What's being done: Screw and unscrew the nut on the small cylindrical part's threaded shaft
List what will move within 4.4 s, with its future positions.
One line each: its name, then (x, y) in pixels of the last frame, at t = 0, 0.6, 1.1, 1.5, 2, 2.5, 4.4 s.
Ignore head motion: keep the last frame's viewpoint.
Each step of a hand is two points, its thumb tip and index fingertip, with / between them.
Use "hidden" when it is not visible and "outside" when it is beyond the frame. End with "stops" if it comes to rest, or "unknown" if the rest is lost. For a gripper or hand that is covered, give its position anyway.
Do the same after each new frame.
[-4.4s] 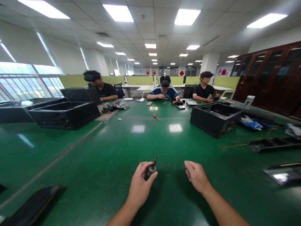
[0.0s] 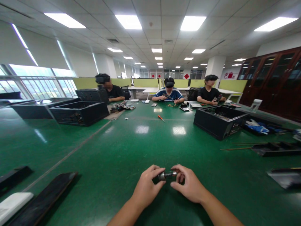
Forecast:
small metal cylindrical part with threaded shaft: (164, 176) (165, 179) (164, 178) (164, 178) (164, 176) (162, 174) (70, 206)
small metal nut: (174, 173) (172, 176) (170, 178) (171, 179) (175, 177) (176, 177) (167, 175)
left hand: (163, 181)/(167, 170) (165, 185)/(169, 175) (165, 183)/(168, 173) (165, 182)/(168, 173) (163, 181)/(166, 172) (161, 179)/(164, 171) (119, 193)/(119, 180)
right hand: (173, 185)/(171, 172) (170, 179)/(168, 183) (172, 180)/(170, 181) (172, 180)/(171, 182) (176, 180)/(175, 179) (177, 181)/(176, 180) (168, 181)/(165, 179)

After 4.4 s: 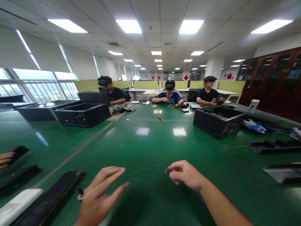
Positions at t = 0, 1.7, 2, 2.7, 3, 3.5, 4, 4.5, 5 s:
small metal cylindrical part with threaded shaft: (80, 195) (80, 195) (83, 197) (128, 165) (160, 175) (162, 180) stops
small metal nut: (167, 171) hidden hidden hidden (174, 169) (171, 180) (171, 180) (172, 181) (174, 180)
right hand: (168, 176)/(166, 174) (176, 172)/(173, 173) (176, 172)/(173, 173) (177, 173)/(173, 168) (175, 182)/(173, 161) (171, 188)/(169, 183) (171, 182)/(170, 182) (174, 185)/(173, 183) (175, 183)/(174, 183)

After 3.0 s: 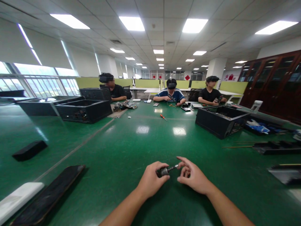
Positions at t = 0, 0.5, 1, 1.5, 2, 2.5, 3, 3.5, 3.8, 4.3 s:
small metal cylindrical part with threaded shaft: (165, 171) (167, 175) (167, 176) (168, 176) (168, 176) (168, 175) (167, 174) (160, 162) (140, 156) (97, 174)
small metal nut: (177, 166) (175, 177) (174, 176) (176, 178) (178, 177) (179, 176) (182, 174) (189, 161) (188, 163) (186, 166)
left hand: (168, 178)/(170, 168) (168, 181)/(172, 173) (169, 182)/(172, 173) (170, 184)/(172, 173) (169, 183)/(172, 173) (169, 181)/(171, 172) (168, 180)/(170, 171) (161, 165)/(161, 161) (143, 158)/(140, 154) (98, 173)/(89, 162)
right hand: (179, 179)/(176, 158) (175, 185)/(172, 179) (175, 178)/(173, 179) (177, 181)/(176, 179) (178, 180)/(178, 179) (181, 180)/(179, 178) (182, 177)/(181, 177) (187, 163)/(188, 164) (187, 164)/(187, 164) (185, 167)/(186, 166)

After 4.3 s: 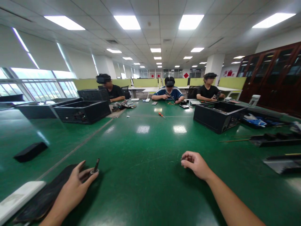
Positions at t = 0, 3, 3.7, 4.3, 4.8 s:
small metal cylindrical part with threaded shaft: (94, 171) hidden (163, 164) (160, 165) (163, 164)
small metal nut: (182, 161) hidden (175, 164) (170, 166) (171, 164)
right hand: (181, 162)/(182, 161) (180, 168)/(172, 162) (174, 170)/(170, 155) (168, 171)/(167, 157) (171, 169)/(168, 161)

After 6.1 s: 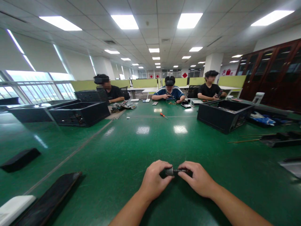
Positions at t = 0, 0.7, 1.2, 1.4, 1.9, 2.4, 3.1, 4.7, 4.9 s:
small metal cylindrical part with threaded shaft: (170, 172) (168, 170) (168, 170) (167, 170) (167, 168) (144, 155) (94, 187) (94, 187) (91, 185)
small metal nut: (178, 171) (181, 170) (182, 169) (183, 169) (184, 167) (188, 160) (185, 163) hidden hidden
left hand: (172, 177)/(172, 169) (169, 174)/(171, 167) (169, 174)/(170, 166) (168, 174)/(170, 167) (168, 173)/(169, 166) (148, 157)/(146, 150) (106, 179)/(86, 159) (93, 177)/(89, 170) (99, 184)/(95, 176)
right hand: (179, 173)/(178, 174) (181, 171)/(180, 172) (182, 171)/(180, 171) (184, 172)/(181, 171) (184, 171)/(182, 170) (188, 161)/(186, 160) (184, 166)/(181, 163) (184, 192)/(173, 170) (184, 192)/(173, 168)

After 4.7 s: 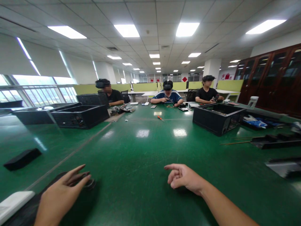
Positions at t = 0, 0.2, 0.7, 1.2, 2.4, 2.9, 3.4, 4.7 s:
small metal cylindrical part with threaded shaft: (90, 183) (86, 181) (153, 167) (160, 177) (160, 177) (160, 176) (159, 175) (157, 173)
left hand: (88, 174)/(85, 168) (94, 181)/(91, 175) (159, 173)/(159, 164) (160, 183)/(165, 173) (164, 182)/(165, 174) (163, 181)/(164, 173) (162, 180)/(163, 172) (161, 179)/(161, 171)
right hand: (171, 189)/(164, 169) (171, 189)/(164, 168) (171, 180)/(168, 160) (168, 184)/(165, 175) (169, 180)/(167, 179) (170, 179)/(168, 178) (169, 177)/(168, 178) (172, 175)/(170, 176)

